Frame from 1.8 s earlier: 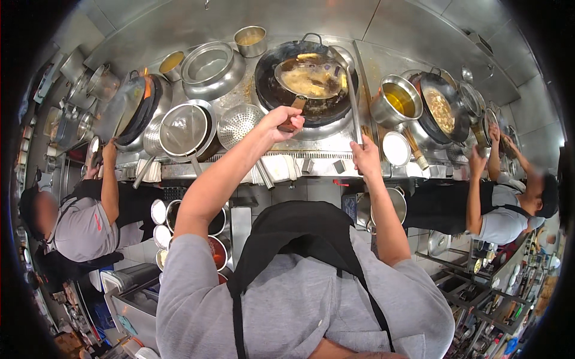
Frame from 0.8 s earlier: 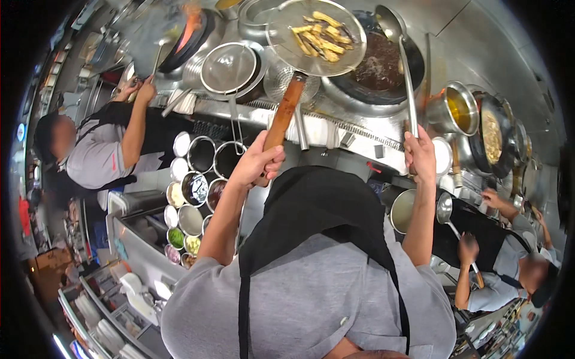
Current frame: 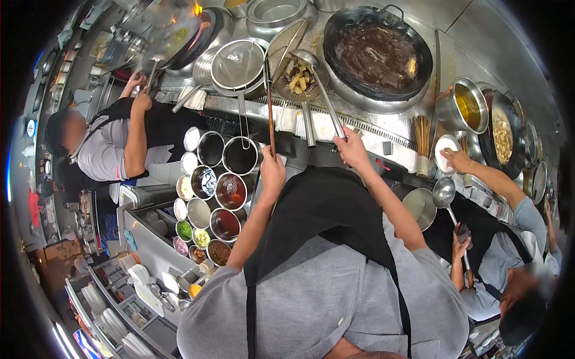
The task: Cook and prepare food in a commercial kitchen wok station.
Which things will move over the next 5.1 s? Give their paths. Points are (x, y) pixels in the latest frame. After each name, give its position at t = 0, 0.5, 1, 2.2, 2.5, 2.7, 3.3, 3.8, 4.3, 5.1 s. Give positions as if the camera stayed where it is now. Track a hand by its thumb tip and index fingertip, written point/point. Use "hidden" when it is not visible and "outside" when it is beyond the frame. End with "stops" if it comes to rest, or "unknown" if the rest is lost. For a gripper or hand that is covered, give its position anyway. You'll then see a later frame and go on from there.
wire spider strainer with wooden handle: (282, 54) (325, 15) (376, 31) (286, 44) (279, 36) (286, 17) (291, 20) (243, 57) stops
long steel ladle with wooden grip: (324, 94) (387, 76) (418, 93) (320, 86) (330, 101) (335, 101) (338, 93) (330, 97) (334, 90) (373, 75)
left hand: (278, 153)/(271, 146) (296, 122)/(289, 113) (327, 80)/(327, 72) (262, 143)/(257, 136) (264, 132)/(257, 125) (266, 102)/(262, 93) (267, 90)/(261, 84) (255, 126)/(257, 124) (255, 159)/(261, 151) (320, 156)/(313, 154)
right hand: (335, 136)/(337, 135) (390, 136)/(392, 126) (404, 124)/(403, 127) (343, 136)/(342, 125) (350, 143)/(349, 137) (353, 148)/(352, 139) (357, 146)/(359, 135) (351, 141)/(353, 132) (353, 137)/(357, 126) (385, 135)/(386, 121)

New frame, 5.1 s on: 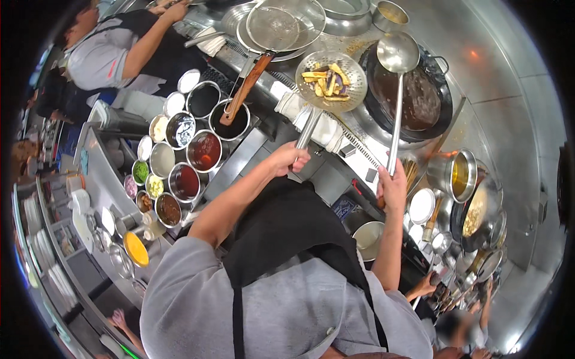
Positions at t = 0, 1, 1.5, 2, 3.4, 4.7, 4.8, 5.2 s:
long steel ladle with wooden grip: (398, 108) (156, 293) (112, 284) (110, 294) (307, 111) hidden hidden hidden
perforated steel skimmer: (330, 83) (126, 271) (111, 277) (113, 293) (280, 77) hidden hidden hidden
orange cloth: hidden outside outside outside outside outside outside (170, 324)
fried eggplant strips: (327, 82) (128, 326) (112, 305) (117, 332) stops
left hand: (310, 155)/(305, 150) (182, 287)/(180, 287) (149, 282)/(148, 285) (143, 282)/(144, 285) (283, 132)/(282, 127) outside outside (166, 331)/(163, 321)
right hand: (381, 165)/(387, 152) (189, 261)/(185, 258) (136, 260)/(131, 252) (127, 267)/(128, 263) (309, 152)/(317, 136) (170, 300)/(167, 299) (164, 309)/(161, 308) (165, 322)/(159, 318)

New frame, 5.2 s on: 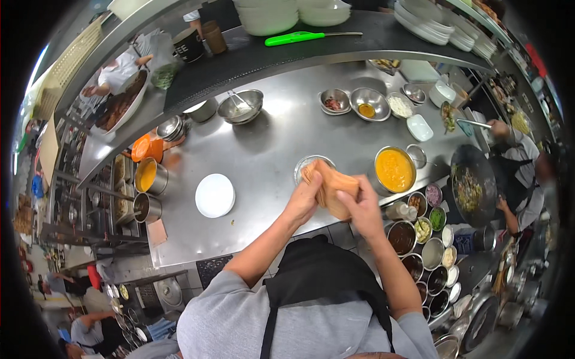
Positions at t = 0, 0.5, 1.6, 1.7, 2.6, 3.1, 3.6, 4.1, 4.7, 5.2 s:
orange cloth: (331, 188) (355, 196) (382, 266) (382, 269) (419, 343) (418, 341) (422, 341) (428, 335) (416, 341) outside
left hand: (327, 172)/(333, 167) (336, 184)/(346, 177) (401, 272)/(395, 273) (401, 276)/(394, 277) (423, 352)/(422, 350) (424, 347)/(422, 344) (439, 341)/(423, 353) (432, 348)/(425, 347) (421, 350)/(426, 346) outside
right hand: (342, 193)/(347, 178) (372, 188)/(378, 175) (379, 318)/(379, 317) (377, 322)/(377, 322) (415, 344)/(418, 337) (411, 353)/(414, 345) (420, 349)/(419, 344) outside outside outside

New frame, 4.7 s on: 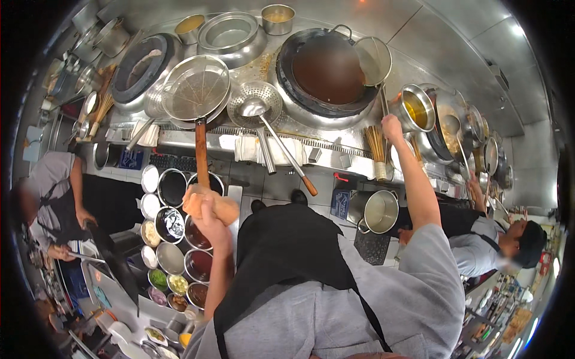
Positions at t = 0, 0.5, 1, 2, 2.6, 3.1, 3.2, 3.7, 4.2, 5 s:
fine mesh strainer with wire handle: (371, 62) (326, 72) (328, 69) (373, 34) (341, 62) (315, 79) (316, 75) (356, 51) (354, 67) (319, 69)
orange cloth: (211, 206) (272, 239) (252, 228) (260, 267) (272, 253) (264, 247) (261, 243) (265, 258) (248, 238) (240, 217)
left hand: (207, 195)/(198, 186) (270, 232)/(262, 219) (255, 220)/(249, 216) (256, 259)/(255, 257) (271, 249)/(264, 255) (264, 243)/(259, 245) (260, 240)/(255, 242) (264, 248)/(262, 248) (251, 232)/(251, 229) (247, 212)/(236, 206)
right hand: (384, 117)/(384, 118) (360, 123)/(360, 126) (364, 119)/(363, 124) (395, 90)/(393, 90) (362, 103)/(364, 108) (349, 116)/(358, 121) (350, 110)/(353, 117) (386, 110)/(384, 115) (384, 121)/(379, 124) (353, 123)/(351, 127)

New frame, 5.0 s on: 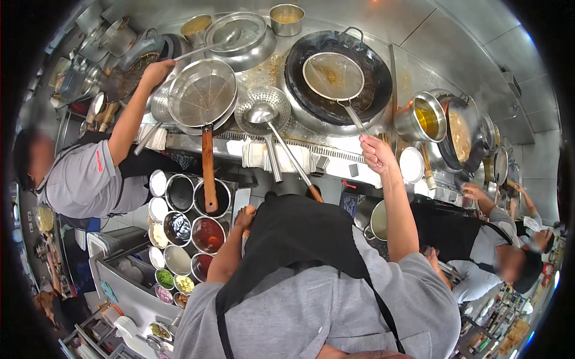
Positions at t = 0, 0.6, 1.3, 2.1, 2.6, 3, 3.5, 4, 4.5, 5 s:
fine mesh strainer with wire handle: (333, 76) (406, 48) (406, 43) (342, 74) (343, 59) (380, 66) (349, 89) (369, 64) (389, 65) (261, 48)
orange cloth: (248, 218) (241, 230) (241, 234) (249, 218) (248, 215) (240, 219) (248, 214) (245, 222) (245, 231) (259, 248)
left hand: (255, 213)/(245, 206) (248, 223)/(243, 217) (245, 226)/(244, 223) (254, 214)/(245, 209) (253, 213)/(246, 209) (245, 216)/(241, 212) (253, 210)/(246, 206) (250, 219)/(245, 211) (250, 224)/(246, 218) (261, 242)/(243, 242)
right hand: (365, 135)/(364, 138) (424, 104)/(420, 106) (411, 99)/(408, 104) (363, 130)/(362, 134) (373, 123)/(369, 127) (404, 129)/(401, 131) (378, 151)/(376, 154) (399, 135)/(394, 136) (405, 99)/(406, 105) (307, 104)/(302, 106)

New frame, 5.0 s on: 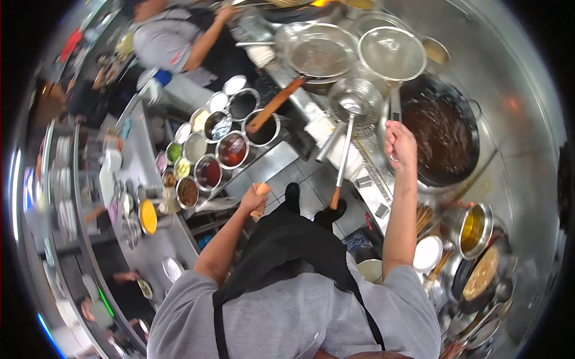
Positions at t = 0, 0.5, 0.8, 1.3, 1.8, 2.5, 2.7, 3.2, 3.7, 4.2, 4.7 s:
fine mesh strainer with wire handle: (392, 54) (324, 50) stops
orange cloth: (260, 199) (251, 197) (229, 204) (241, 207) (255, 211) (308, 216) (319, 219) (306, 201) (232, 194) (194, 206) (238, 203)
left hand: (266, 196)/(254, 185) (247, 191)/(244, 183) (210, 216)/(220, 205) (258, 334)/(255, 335) (217, 321)/(214, 318) (169, 292)/(165, 284) (172, 284)/(169, 277) (216, 262)/(221, 261) (216, 194)/(232, 183) (176, 208)/(183, 193) (243, 194)/(245, 194)
right hand: (392, 124)/(387, 122) (337, 142)/(316, 145) (231, 196)/(231, 196) (235, 210)/(236, 204) (249, 213)/(253, 209) (299, 217)/(306, 209) (313, 217)/(317, 212) (298, 206)/(302, 189) (230, 197)/(233, 183) (195, 199)/(192, 185) (305, 212)/(307, 212)

